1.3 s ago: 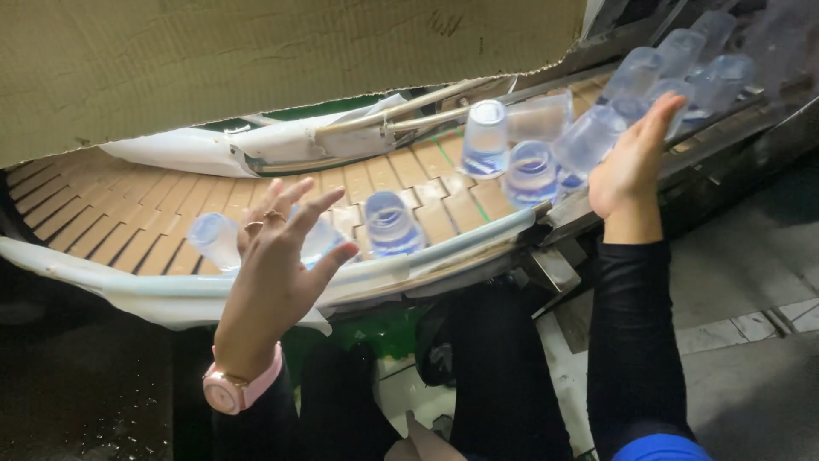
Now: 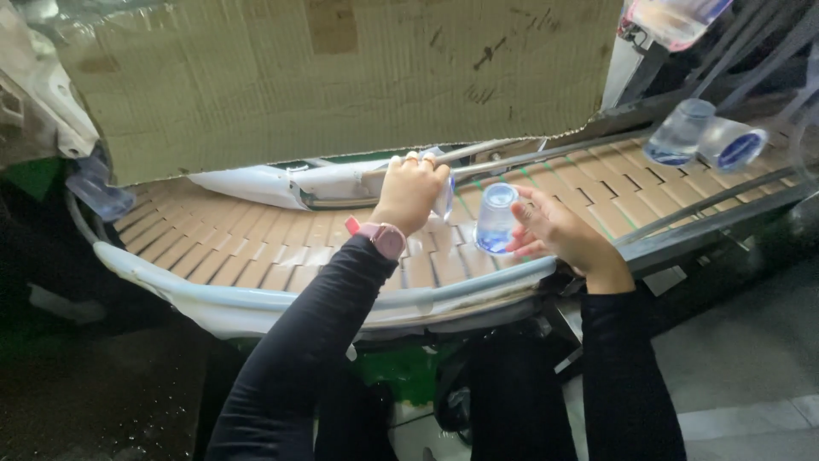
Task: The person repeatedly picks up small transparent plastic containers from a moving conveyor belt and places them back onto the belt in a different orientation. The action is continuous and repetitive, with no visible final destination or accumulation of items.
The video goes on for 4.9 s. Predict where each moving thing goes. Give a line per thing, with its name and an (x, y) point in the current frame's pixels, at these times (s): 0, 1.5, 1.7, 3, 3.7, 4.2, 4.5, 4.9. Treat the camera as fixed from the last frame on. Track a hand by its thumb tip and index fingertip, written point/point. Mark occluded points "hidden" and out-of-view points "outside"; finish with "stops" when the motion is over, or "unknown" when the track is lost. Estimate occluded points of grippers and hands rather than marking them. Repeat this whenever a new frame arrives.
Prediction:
clear plastic water cup: hidden (587, 148) (673, 122) hidden hidden hidden hidden hidden
clear plastic water cup: hidden hidden hidden hidden (577, 211) (513, 242) (567, 217) hidden
clear plastic water cup: hidden hidden hidden hidden hidden hidden (165, 238) (512, 190)
left hand: (429, 192)/(437, 179) (399, 229)/(413, 181) (394, 246)/(402, 198) (412, 285)/(402, 266) (409, 291)/(404, 258) (417, 294)/(414, 262) (377, 289)/(365, 250) (289, 249)/(284, 230)
right hand: (510, 201)/(515, 192) (570, 178)/(557, 127) (515, 219)/(506, 189) (688, 153)/(680, 133) (652, 143)/(614, 140) (612, 171)/(598, 146) (610, 179)/(603, 174) (534, 175)/(537, 164)

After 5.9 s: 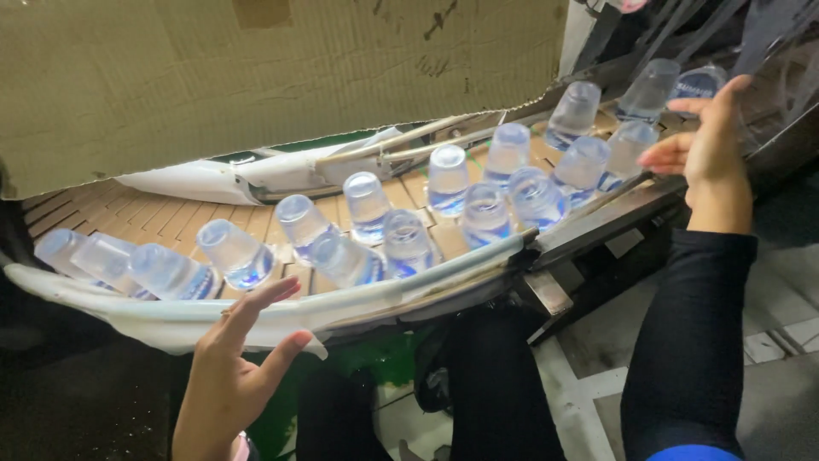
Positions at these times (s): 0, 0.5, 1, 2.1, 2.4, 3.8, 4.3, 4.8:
left hand: (307, 337)/(294, 284) (338, 314)/(333, 272) (387, 295)/(365, 260) (387, 322)/(369, 318) (378, 328)/(371, 318) (431, 353)/(436, 280) (407, 330)/(422, 261) (416, 293)/(404, 264)
right hand: (747, 86)/(664, 105) (752, 126)/(727, 104) (665, 154)/(631, 121) (523, 192)/(545, 150) (537, 184)/(560, 145) (673, 142)/(708, 127) (647, 131)/(660, 113) (484, 204)/(483, 153)

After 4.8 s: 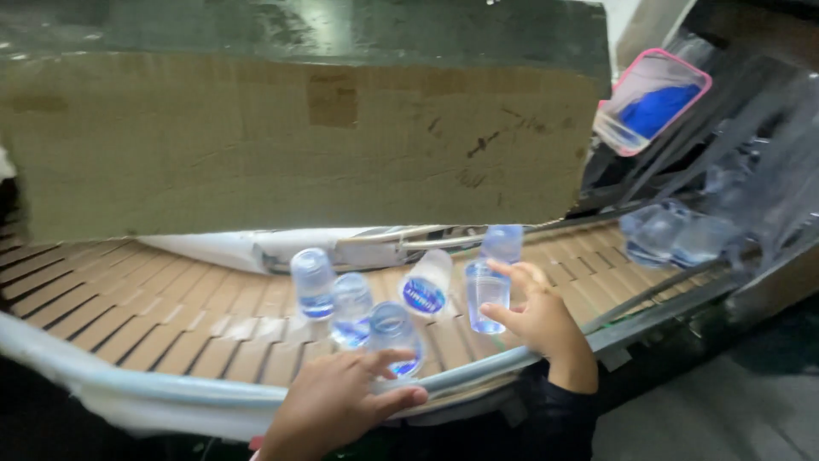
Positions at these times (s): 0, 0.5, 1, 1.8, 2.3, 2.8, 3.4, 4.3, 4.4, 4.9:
clear plastic water cup: (488, 296) (565, 268) hidden hidden hidden hidden hidden hidden hidden hidden
clear plastic water cup: hidden hidden (497, 274) (567, 227) hidden hidden hidden hidden hidden hidden
clear plastic water cup: hidden hidden hidden (319, 293) (505, 236) hidden hidden hidden hidden hidden
clear plastic water cup: hidden hidden hidden hidden hidden hidden hidden (519, 250) (512, 258) (476, 238)
left hand: (428, 394)/(411, 360) (416, 362)/(375, 314) (408, 344)/(390, 311) (298, 293)/(336, 259) (364, 313)/(353, 246) (351, 342)/(348, 281) (363, 351)/(367, 320) (386, 324)/(356, 297) (381, 328)/(353, 302) (325, 328)/(313, 284)
right hand: (488, 310)/(489, 265) (567, 259)/(558, 232) (498, 283)/(510, 257) (496, 252)/(497, 234) (470, 297)/(449, 247) (609, 216)/(639, 198) (650, 242)/(662, 232) (504, 258)/(514, 236) (490, 280)/(508, 244) (481, 280)/(484, 254)

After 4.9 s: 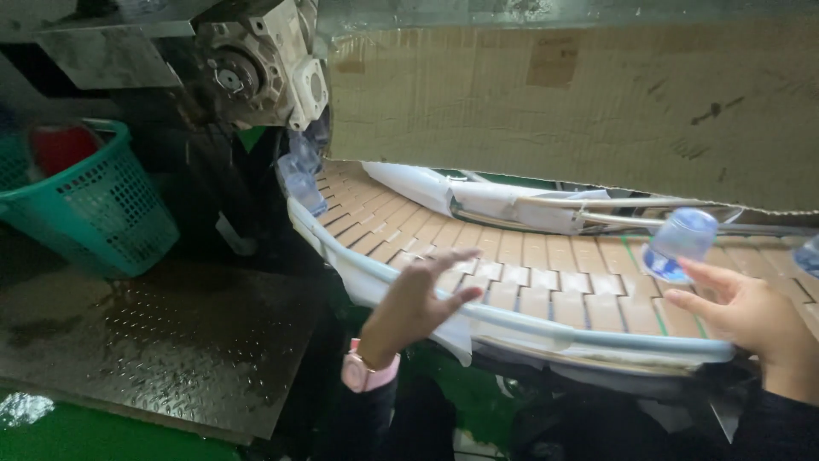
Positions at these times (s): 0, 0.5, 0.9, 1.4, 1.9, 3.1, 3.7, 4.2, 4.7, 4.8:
clear plastic water cup: (678, 245) (807, 236) hidden hidden hidden hidden hidden hidden hidden hidden
clear plastic water cup: hidden (407, 235) (607, 269) outside hidden hidden hidden hidden hidden hidden
clear plastic water cup: hidden hidden hidden hidden hidden outside (671, 266) outside stops
clear plastic water cup: hidden hidden hidden hidden hidden hidden hidden hidden (672, 287) (731, 260)
left hand: (480, 292)/(477, 250) (443, 243)/(444, 237) (489, 253)/(478, 251) (663, 226)/(663, 198) (624, 315)/(634, 263) (577, 311)/(545, 273) (565, 300)/(564, 294) (499, 265)/(494, 245) (590, 266)/(574, 190) (610, 267)/(598, 193)
right hand: (671, 296)/(684, 266) (725, 264)/(738, 250) (691, 261)/(689, 248) outside/(810, 265) outside outside/(805, 248) (680, 262)/(710, 230) (701, 248)/(732, 192) (648, 298)/(639, 259) (716, 260)/(726, 222)

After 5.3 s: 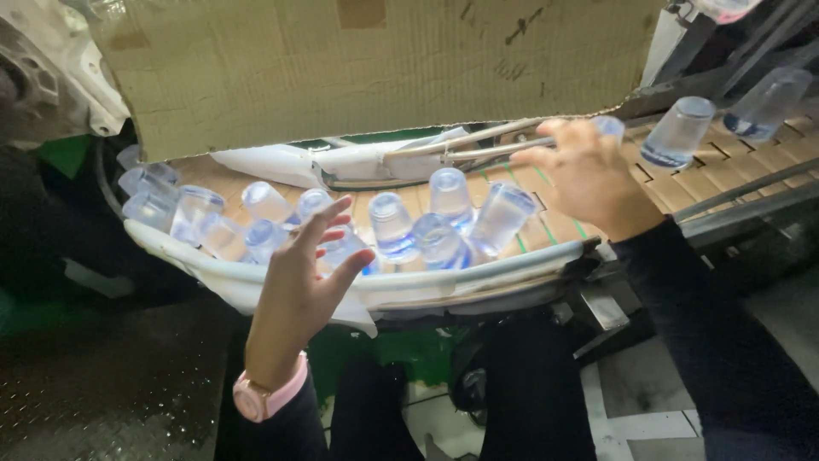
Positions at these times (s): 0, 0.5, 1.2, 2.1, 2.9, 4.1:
clear plastic water cup: hidden hidden (382, 233) (322, 209) (558, 185) hidden
left hand: (372, 255)/(347, 201) (371, 265)/(354, 214) (441, 262)/(456, 220) (331, 239)/(333, 193) (425, 260)/(443, 195) (418, 342)/(415, 266)
right hand: (565, 171)/(517, 157) (794, 106)/outside (757, 149)/(752, 123) (572, 199)/(575, 166) (600, 204)/(599, 167) (730, 158)/(645, 199)

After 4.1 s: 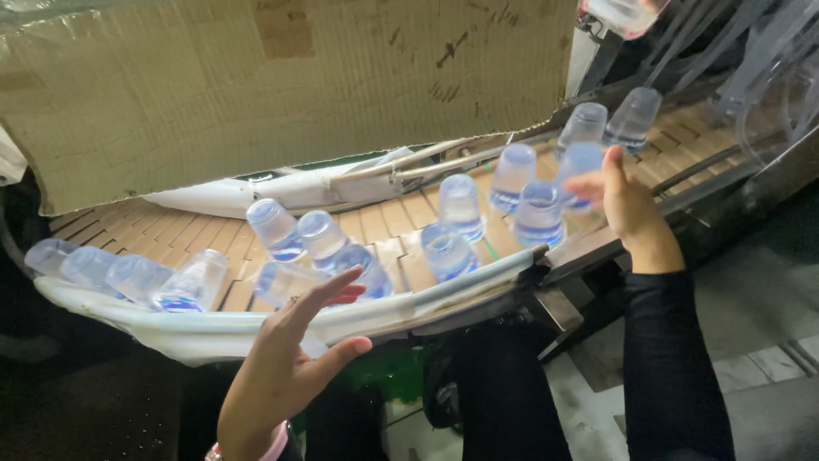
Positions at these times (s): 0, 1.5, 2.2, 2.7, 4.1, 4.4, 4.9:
clear plastic water cup: hidden (475, 231) (436, 226) (547, 172) hidden hidden hidden
clear plastic water cup: hidden (537, 237) (559, 194) (628, 164) hidden hidden hidden
left hand: (367, 344)/(358, 273) (437, 295)/(430, 207) (456, 221)/(423, 235) (409, 327)/(384, 262) unknown
right hand: (620, 149)/(564, 191) (498, 241)/(509, 170) (571, 200)/(575, 194) (587, 197)/(658, 161) (723, 186)/(755, 157) (713, 171)/(710, 145) (613, 163)/(609, 147)

